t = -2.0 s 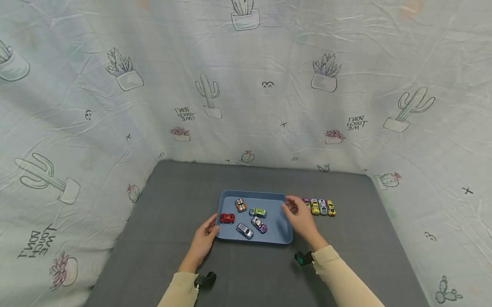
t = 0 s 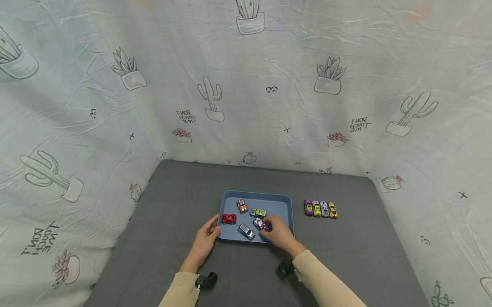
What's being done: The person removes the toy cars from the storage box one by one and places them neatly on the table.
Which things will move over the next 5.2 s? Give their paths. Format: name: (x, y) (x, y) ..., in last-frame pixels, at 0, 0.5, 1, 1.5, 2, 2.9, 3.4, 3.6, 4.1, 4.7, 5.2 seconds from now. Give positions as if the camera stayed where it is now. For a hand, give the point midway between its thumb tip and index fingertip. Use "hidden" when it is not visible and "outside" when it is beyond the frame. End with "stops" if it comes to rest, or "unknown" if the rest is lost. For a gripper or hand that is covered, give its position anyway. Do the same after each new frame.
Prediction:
white and purple toy car: (261, 225) (268, 223) (283, 208) (299, 204) (324, 206) (348, 210) (344, 210) stops
right hand: (259, 230) (266, 226) (280, 211) (296, 207) (322, 208) (347, 215) (346, 214) (346, 214) (346, 213) (346, 211) (311, 202)

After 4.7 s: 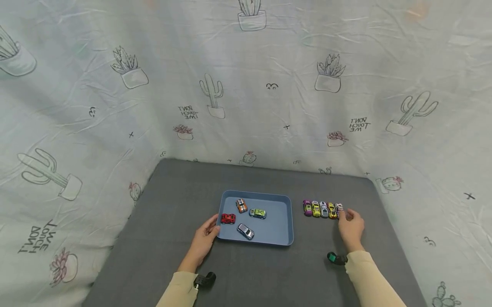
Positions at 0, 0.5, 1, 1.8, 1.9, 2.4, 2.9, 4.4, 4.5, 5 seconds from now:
lime green toy car: (258, 213) (258, 213) (258, 213) (258, 213) (258, 213) (258, 213) (258, 213) (297, 207) (301, 211) (309, 224)
right hand: (346, 212) (310, 202) (285, 204) (266, 212) (265, 213) (263, 214) (261, 216) (296, 214) (300, 218) (309, 231)

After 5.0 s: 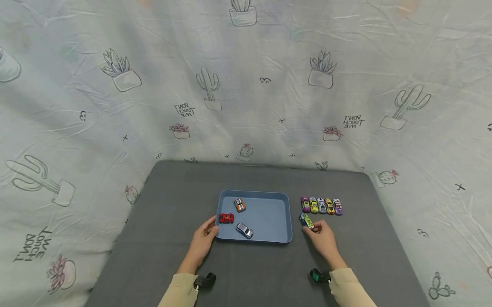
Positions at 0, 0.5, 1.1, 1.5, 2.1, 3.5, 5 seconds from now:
right hand: (308, 230) (307, 230) (309, 229) (309, 228) (308, 226) (294, 214) (242, 229)

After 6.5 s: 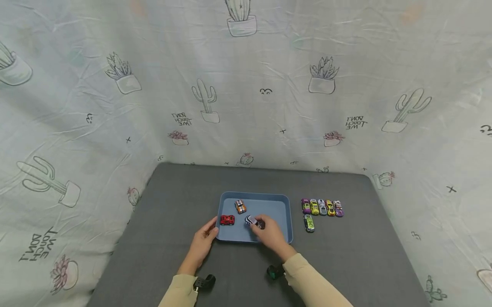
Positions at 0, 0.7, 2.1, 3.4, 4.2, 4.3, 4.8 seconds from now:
silver toy car: (254, 223) (289, 207) (323, 219) (318, 223) stops
right hand: (250, 225) (286, 208) (323, 221) stops

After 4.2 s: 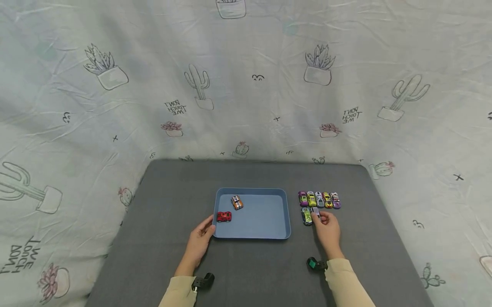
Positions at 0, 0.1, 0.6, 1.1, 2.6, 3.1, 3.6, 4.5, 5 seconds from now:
orange and white toy car: (237, 202) (237, 202) (237, 202) (237, 202) (237, 202) (236, 202) (237, 203) (238, 208) (254, 198)
right hand: (316, 215) (316, 215) (319, 214) (317, 207) (247, 199) (232, 203) (234, 206) (237, 212) (252, 202)

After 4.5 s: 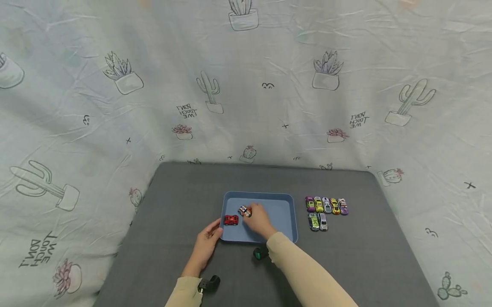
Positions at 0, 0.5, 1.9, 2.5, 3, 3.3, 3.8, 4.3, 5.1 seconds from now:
orange and white toy car: (244, 211) (260, 201) (320, 204) (335, 215) (334, 218) (333, 219) (332, 219) (331, 219) hidden
right hand: (243, 215) (258, 205) (318, 208) (335, 220) (334, 223) (333, 223) (332, 223) (332, 222) (331, 211)

